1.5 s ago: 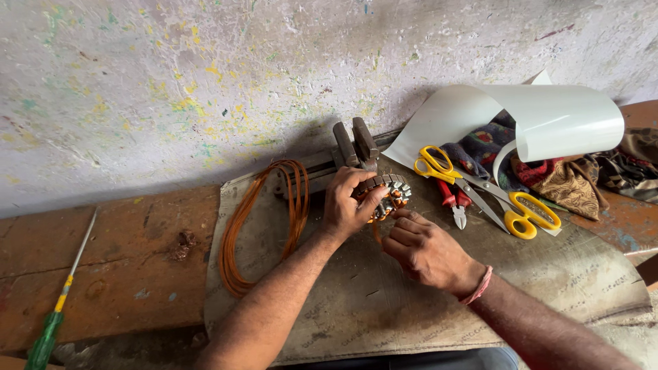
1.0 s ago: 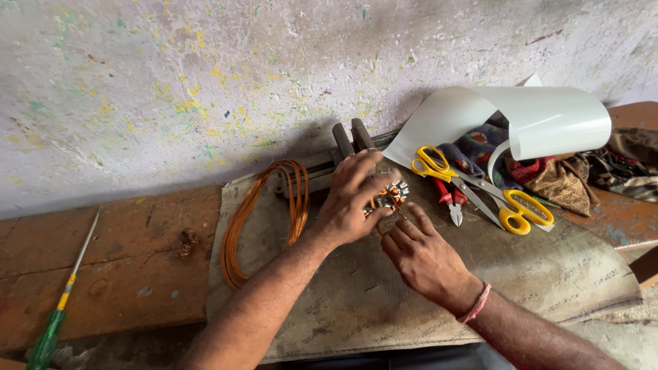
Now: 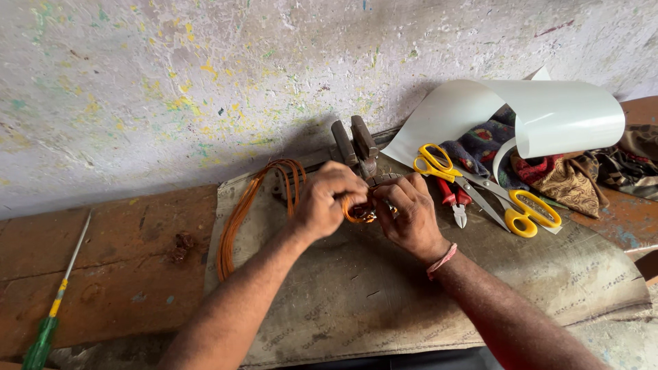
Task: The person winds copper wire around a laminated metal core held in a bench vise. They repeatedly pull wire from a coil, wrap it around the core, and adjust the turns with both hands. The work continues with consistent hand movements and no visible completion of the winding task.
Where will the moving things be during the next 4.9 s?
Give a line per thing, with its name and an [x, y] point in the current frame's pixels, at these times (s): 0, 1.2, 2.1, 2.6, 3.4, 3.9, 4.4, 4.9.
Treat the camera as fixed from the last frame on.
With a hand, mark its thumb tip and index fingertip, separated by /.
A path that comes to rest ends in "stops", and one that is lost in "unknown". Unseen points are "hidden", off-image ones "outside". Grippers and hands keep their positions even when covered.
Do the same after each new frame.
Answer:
copper winding wire strand: [352, 211] [360, 190] [382, 182] [387, 190] [382, 188] [379, 202] stops
left hand: [367, 194]/[366, 192] [366, 174]/[359, 175] [372, 170]/[368, 169] [375, 171]/[381, 172] [377, 171]/[381, 172] [374, 172]/[372, 160] [388, 189]/[366, 177] [374, 190]/[356, 167]
right hand: [378, 204]/[377, 193] [368, 207]/[369, 195] [393, 202]/[394, 197] [406, 209]/[403, 188] [392, 198]/[392, 195] [400, 226]/[390, 210] [396, 233]/[381, 217] [375, 227]/[379, 210]

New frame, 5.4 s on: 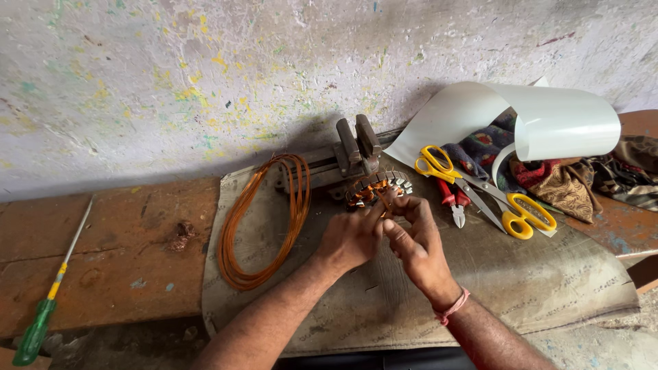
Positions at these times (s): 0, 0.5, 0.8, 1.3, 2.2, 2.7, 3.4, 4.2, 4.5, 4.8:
copper winding wire strand: [386, 208] [389, 207] [382, 207] [377, 187] stops
left hand: [382, 221]/[388, 191] [381, 211]/[380, 203] [375, 215]/[375, 213] [372, 188]/[368, 185] [376, 183]/[372, 181] [374, 183]/[372, 181] [371, 179]/[366, 179] [373, 174]/[371, 175] stops
right hand: [389, 222]/[396, 204] [397, 217]/[395, 195] [386, 203]/[372, 199] [378, 196]/[385, 191] [379, 195]/[394, 175] [382, 195]/[400, 178] stops

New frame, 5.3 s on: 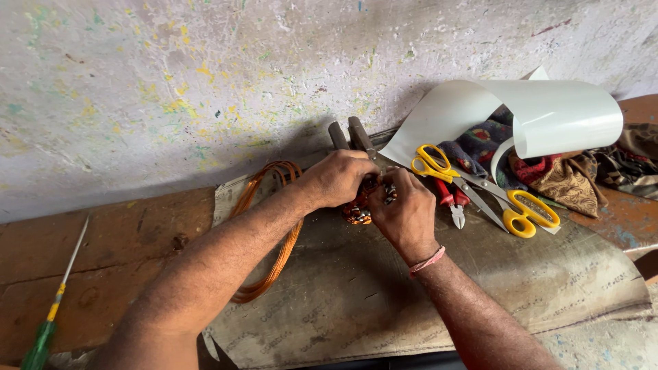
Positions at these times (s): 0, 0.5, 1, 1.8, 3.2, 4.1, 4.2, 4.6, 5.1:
copper winding wire strand: [372, 183] [375, 184] [382, 181] [377, 169] [374, 177] [367, 172] [368, 174] [368, 179] [348, 173]
left hand: [362, 173]/[376, 173] [364, 173]/[365, 177] [373, 173]/[370, 175] [375, 170]/[374, 166] [361, 173]/[366, 178] [356, 176]/[366, 178] [358, 177]/[367, 180] [362, 177]/[370, 176] [330, 166]/[343, 154]
right hand: [378, 189]/[387, 178] [383, 191]/[391, 183] [387, 187]/[396, 184] [377, 174]/[388, 170] [384, 168]/[387, 171] [374, 196]/[379, 190] [373, 196]/[378, 190] [373, 194]/[374, 189] [347, 310]/[349, 272]

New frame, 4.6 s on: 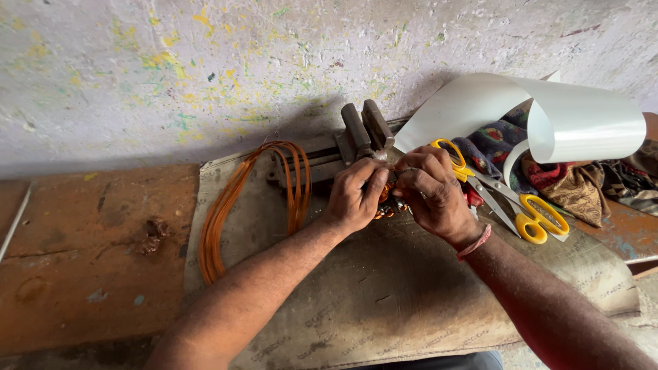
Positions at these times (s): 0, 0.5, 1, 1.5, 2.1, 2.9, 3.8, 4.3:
copper winding wire strand: [392, 175] [370, 165] [372, 167] [388, 173] [388, 176] stops
left hand: [386, 172]/[390, 171] [352, 156]/[362, 143] [363, 159]/[367, 152] [375, 186]/[381, 174] [378, 190]/[383, 175] [381, 198]/[381, 180] [381, 197]/[382, 175] [384, 200]/[383, 182]
right hand: [396, 191]/[402, 187] [402, 337]/[409, 292] [401, 352]/[398, 300] [392, 173]/[388, 161] [393, 173]/[389, 171] [393, 175]/[389, 176] [388, 172]/[386, 171] [388, 175]/[393, 177]

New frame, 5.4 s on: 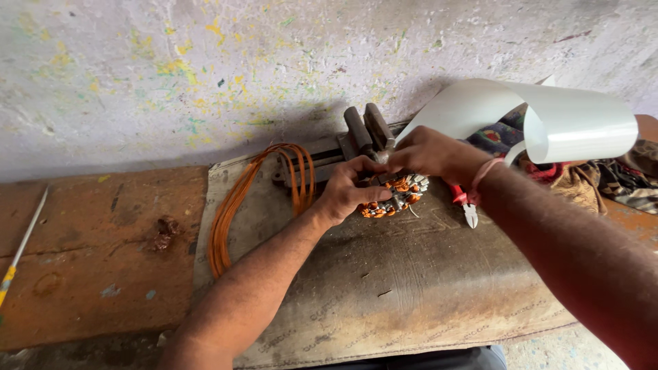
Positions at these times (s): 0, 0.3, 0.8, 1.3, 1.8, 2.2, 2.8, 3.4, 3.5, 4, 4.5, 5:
left hand: [384, 194]/[383, 176] [384, 195]/[382, 179] [391, 199]/[384, 173] [387, 194]/[380, 177] [390, 194]/[382, 172] [389, 193]/[381, 178] [389, 194]/[381, 179] [388, 189]/[376, 176] [387, 188]/[375, 175] [385, 190]/[376, 174] [380, 190]/[385, 159] [376, 186]/[364, 152]
right hand: [391, 165]/[399, 174] [380, 170]/[403, 174] [387, 176]/[393, 173] [393, 172]/[391, 170] [388, 172]/[386, 169] [384, 174]/[389, 169] [381, 171]/[394, 173] [398, 186]/[394, 166] [395, 186]/[394, 163] [392, 185]/[398, 164] [389, 189]/[398, 160] [389, 193]/[388, 165]

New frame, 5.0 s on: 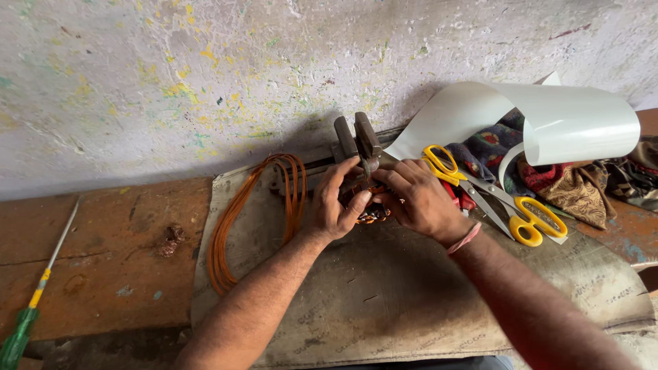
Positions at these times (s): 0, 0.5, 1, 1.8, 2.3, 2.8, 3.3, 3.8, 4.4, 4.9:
left hand: [365, 194]/[355, 160] [368, 195]/[352, 158] [363, 188]/[356, 175] [365, 198]/[367, 174] [362, 182]/[365, 180] [356, 189]/[356, 175] [370, 217]/[362, 191] [369, 214]/[363, 193] [371, 202]/[362, 192] [364, 196]/[363, 195]
right hand: [377, 201]/[375, 174] [374, 202]/[359, 177] [375, 198]/[370, 173] [381, 204]/[392, 178] [380, 195]/[381, 187] [381, 199]/[380, 190] [387, 201]/[394, 168] stops

